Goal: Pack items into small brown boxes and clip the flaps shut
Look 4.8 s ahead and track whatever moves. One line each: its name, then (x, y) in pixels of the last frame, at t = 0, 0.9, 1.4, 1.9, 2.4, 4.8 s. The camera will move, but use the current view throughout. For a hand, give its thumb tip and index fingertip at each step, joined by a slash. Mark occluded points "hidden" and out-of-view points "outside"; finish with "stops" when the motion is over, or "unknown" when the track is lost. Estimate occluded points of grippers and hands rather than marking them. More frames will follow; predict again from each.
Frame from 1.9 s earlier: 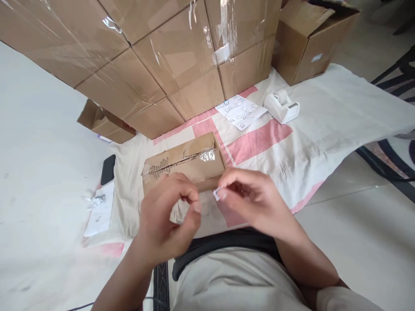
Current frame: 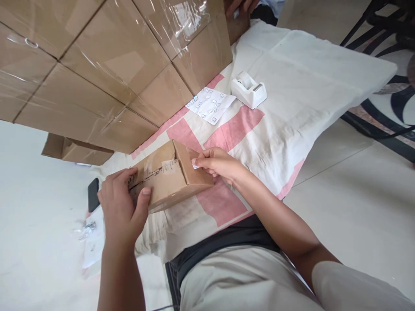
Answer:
small brown box with taped flaps: (169, 175) (167, 176) (166, 176) (166, 176) (161, 178) (252, 8)
left hand: (147, 187)/(138, 170) (148, 186)/(139, 170) (147, 185)/(141, 169) (147, 186)/(141, 171) (147, 188)/(142, 172) (140, 192)/(141, 185)
right hand: (185, 163)/(202, 166) (196, 170)/(188, 161) (199, 173)/(190, 163) (202, 180)/(193, 172) (190, 200)/(185, 144) (252, 35)/(270, 10)

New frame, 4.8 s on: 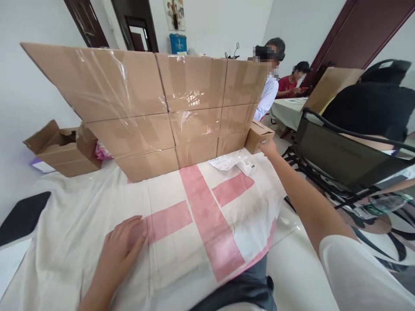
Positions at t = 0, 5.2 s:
left hand: (143, 234)/(142, 224) (84, 187)/(86, 187)
right hand: (258, 146)/(266, 141) (54, 200)/(45, 188)

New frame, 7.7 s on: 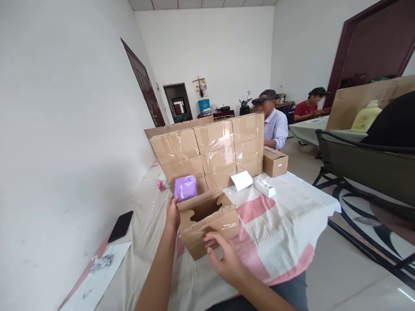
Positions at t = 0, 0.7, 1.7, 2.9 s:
purple tissue pack: hidden (206, 194) (203, 218) (204, 219)
right hand: (210, 251)/(205, 239) (207, 207)/(202, 167) (207, 219)/(198, 219) (205, 216)/(198, 214)

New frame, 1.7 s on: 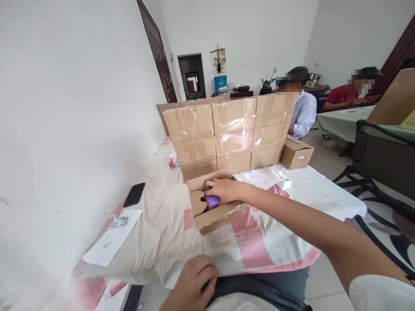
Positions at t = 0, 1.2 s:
left hand: (212, 278)/(219, 279) (222, 295)/(221, 289)

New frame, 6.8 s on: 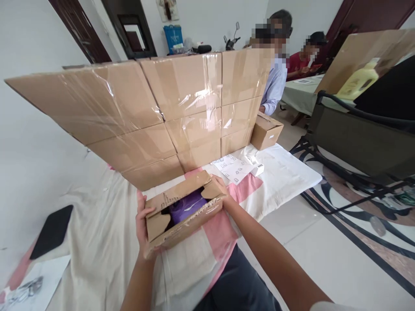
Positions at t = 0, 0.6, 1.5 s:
left hand: (157, 240)/(154, 210) (156, 221)/(164, 213) (155, 222)/(163, 213)

